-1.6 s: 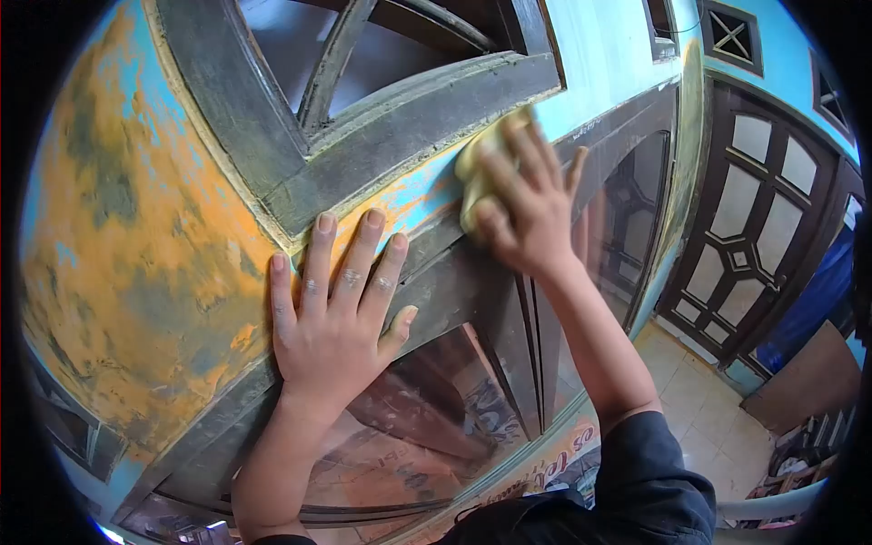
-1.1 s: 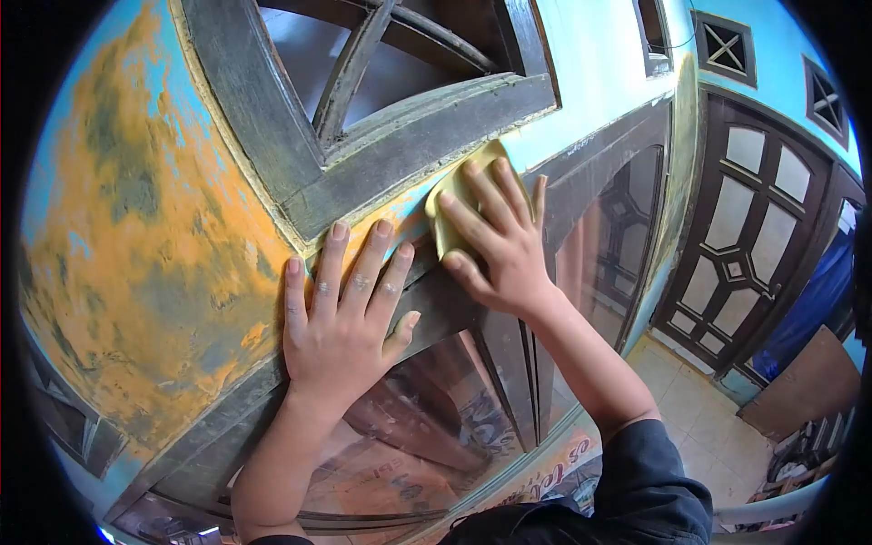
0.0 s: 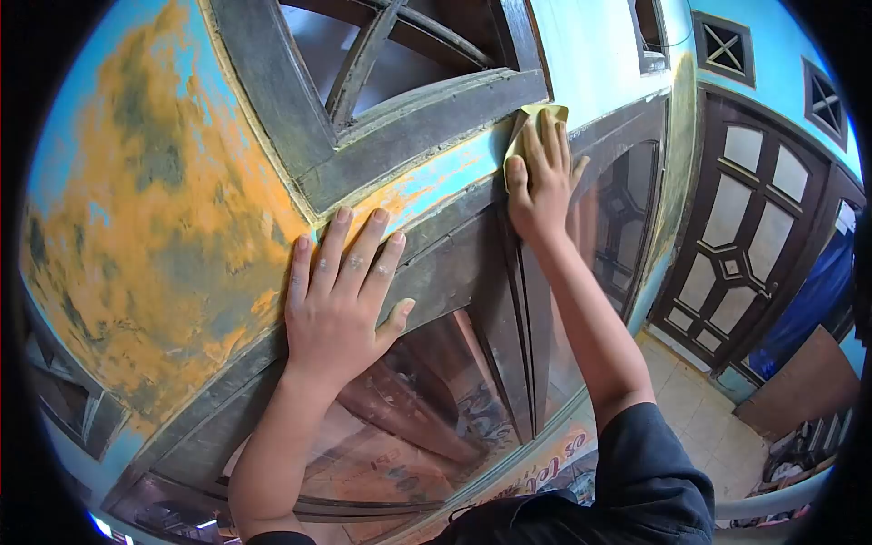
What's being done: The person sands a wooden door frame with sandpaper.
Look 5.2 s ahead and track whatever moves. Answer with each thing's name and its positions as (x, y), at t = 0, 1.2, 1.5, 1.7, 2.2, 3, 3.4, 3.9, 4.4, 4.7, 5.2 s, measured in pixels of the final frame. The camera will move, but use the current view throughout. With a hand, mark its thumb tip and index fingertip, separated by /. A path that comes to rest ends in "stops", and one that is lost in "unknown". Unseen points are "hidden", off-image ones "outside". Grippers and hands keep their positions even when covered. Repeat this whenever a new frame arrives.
yellow-green folded sandpaper: (535, 147) (427, 200) (243, 261) (169, 210) (98, 155) (99, 257) (84, 240) (85, 188) (72, 144) (56, 164) (136, 330)
left hand: (401, 301)/(394, 241) (270, 312)/(252, 247) (173, 312)/(142, 250) (135, 331)/(102, 276) (78, 260)/(51, 217) unknown
right hand: (503, 161)/(518, 120) (397, 234)/(395, 182) (265, 319)/(216, 276) (183, 276)/(144, 228) (105, 194)/(81, 133) (118, 285)/(82, 248) (125, 325)/(77, 251) (110, 243)/(68, 197) unknown

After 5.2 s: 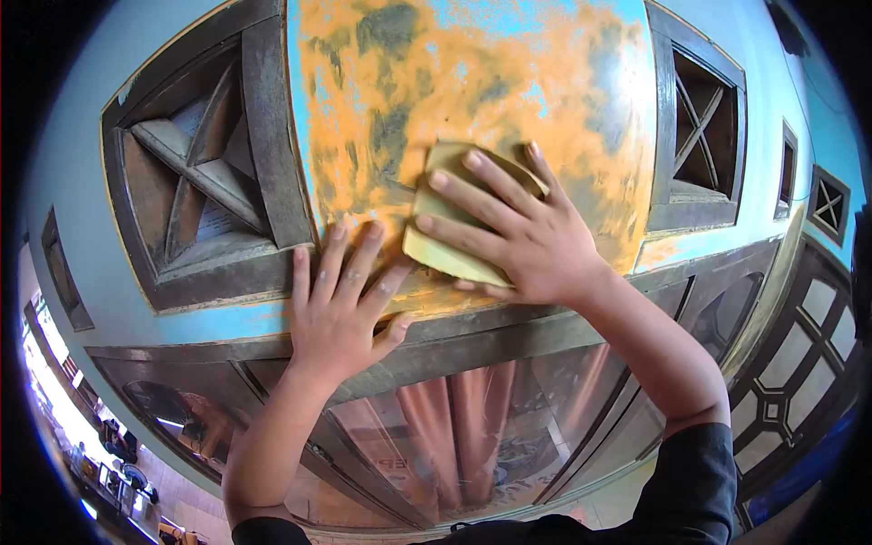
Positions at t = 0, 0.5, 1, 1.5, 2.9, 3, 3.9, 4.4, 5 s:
yellow-green folded sandpaper: (470, 214) (577, 216) (535, 305) (619, 290) (527, 242) (516, 229) (465, 8) (569, 80) (619, 80)
left hand: (407, 313)/(403, 250) (409, 327)/(405, 264) (425, 345)/(402, 293) (438, 339)/(404, 290) (540, 328)/(559, 258) (538, 300)/(555, 247) (551, 95)/(553, 22) (599, 180)/(634, 118) (631, 168)/(666, 117)
right hand: (458, 277)/(421, 210) (545, 266)/(551, 194) (512, 335)/(506, 294) (578, 313)/(606, 268) (572, 295)/(574, 301) (577, 277)/(574, 282) (585, 184)/(608, 125) (668, 201)/(681, 133) (705, 236)/(713, 160)

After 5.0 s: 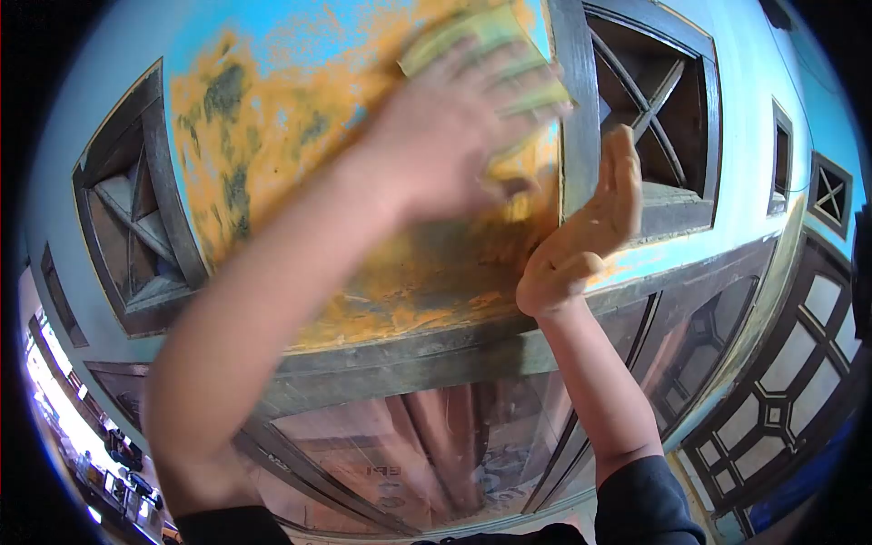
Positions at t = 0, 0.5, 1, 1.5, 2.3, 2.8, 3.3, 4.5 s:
yellow-green folded sandpaper: (488, 68) (410, 232) (371, 266) (278, 259) (201, 324) (219, 363) (174, 347) (203, 350)
left hand: (522, 177)/(565, 101) (459, 308)/(480, 241) (408, 322)/(411, 240) (373, 317)/(342, 236) (270, 343)/(216, 290) (275, 374)/(224, 329) (233, 365)/(184, 320) (240, 372)/(222, 334)
right hand: (594, 271)/(620, 149) (577, 249)/(598, 137) (518, 228)/(531, 131) (445, 283)/(431, 231) (437, 341)/(463, 285) (430, 343)/(464, 285) (318, 264)/(326, 187) (327, 255)/(322, 196)

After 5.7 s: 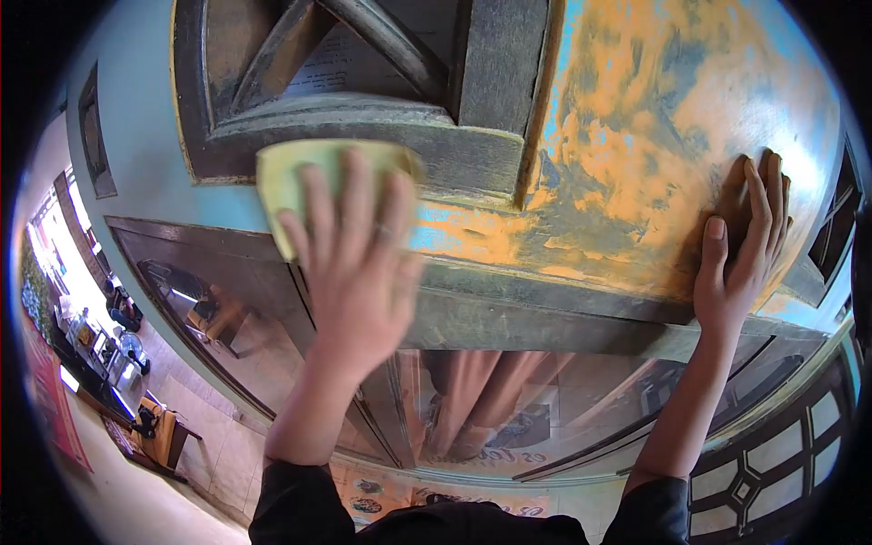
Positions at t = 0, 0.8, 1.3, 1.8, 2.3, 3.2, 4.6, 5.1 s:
yellow-green folded sandpaper: (338, 198) (375, 202) (435, 229) (534, 250) (590, 276) (660, 332) (692, 177) (767, 125)
left hand: (424, 252)/(406, 172) (455, 265)/(449, 187) (486, 290)/(493, 223) (562, 310)/(581, 250) (601, 340)/(641, 297) (621, 369)/(622, 367) (552, 117)/(570, 62) (596, 163)/(602, 94)
right hand: (718, 210)/(749, 160) (718, 220)/(747, 170) (716, 229)/(745, 178) (708, 253)/(738, 205) (706, 269)/(738, 220) (667, 423)/(671, 355) (690, 227)/(655, 150) (757, 125)/(756, 64)

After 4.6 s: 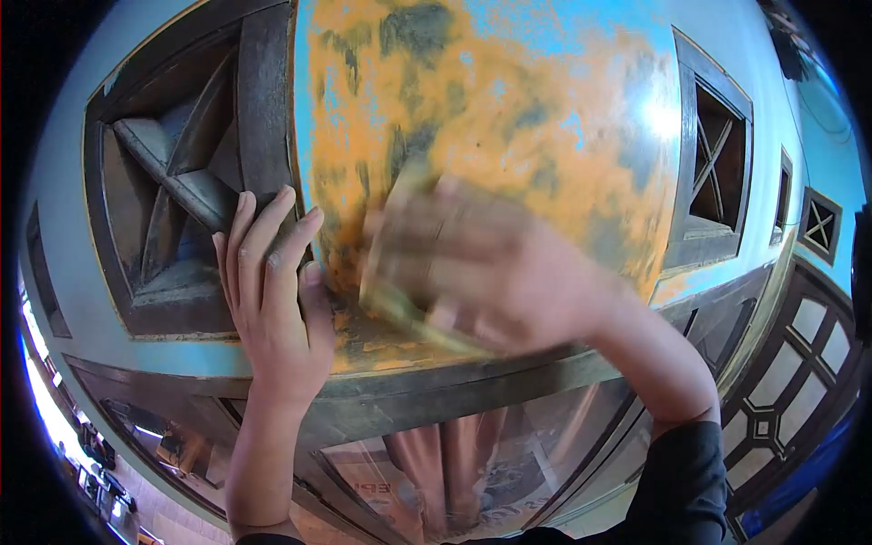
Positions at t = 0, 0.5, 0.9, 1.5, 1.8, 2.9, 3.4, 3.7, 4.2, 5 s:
yellow-green folded sandpaper: (422, 266) (523, 155) (556, 142) (640, 141) (644, 149) (567, 324) (623, 322) (655, 317) (641, 326) (638, 305)
left hand: (308, 265)/(311, 214) (346, 288)/(342, 227) (386, 314)/(380, 248) (452, 214)/(466, 120) (457, 187)/(474, 105) (429, 385)/(404, 330) (435, 392)/(404, 331) (475, 334)/(478, 252) unknown
right hand: (430, 310)/(379, 261) (514, 161)/(491, 100) (518, 189)/(505, 112) (603, 155)/(607, 94) (599, 180)/(598, 113) (528, 351)/(536, 307) (589, 334)/(608, 295) (620, 324)/(642, 288) (615, 356)/(627, 311) (603, 361)/(613, 303)

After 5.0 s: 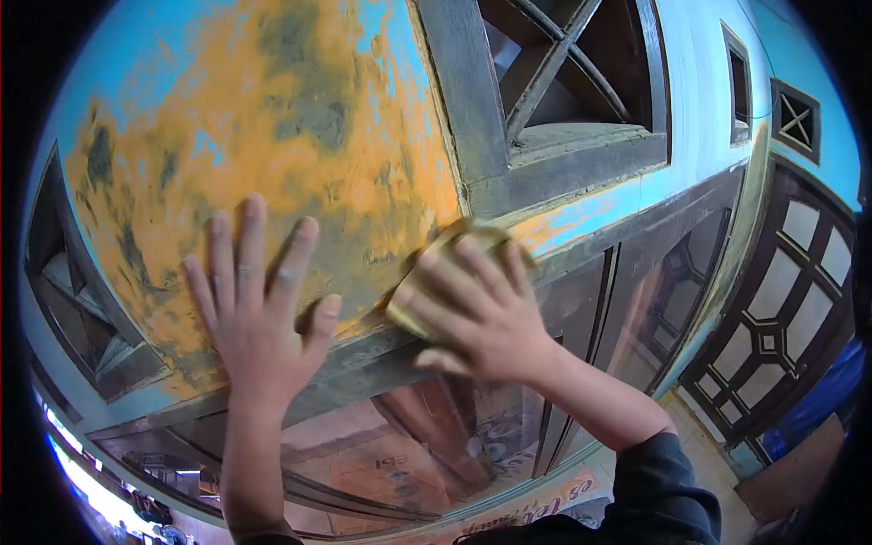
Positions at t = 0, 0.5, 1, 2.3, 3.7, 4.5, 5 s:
yellow-green folded sandpaper: (456, 279) (462, 205) (298, 229) (207, 135) (192, 230) (157, 167) (164, 255)
left hand: (325, 293)/(300, 221) (265, 306)/(228, 240) (138, 194)/(108, 137) (130, 222)/(110, 165) (196, 349)/(168, 295) (210, 376)/(180, 330) (215, 380)/(180, 332)
right hand: (416, 358)/(399, 289) (401, 296)/(393, 209) (286, 336)/(242, 256) (215, 221)/(171, 143) (214, 326)/(171, 248) (172, 256)/(134, 170) (193, 356)/(150, 279)

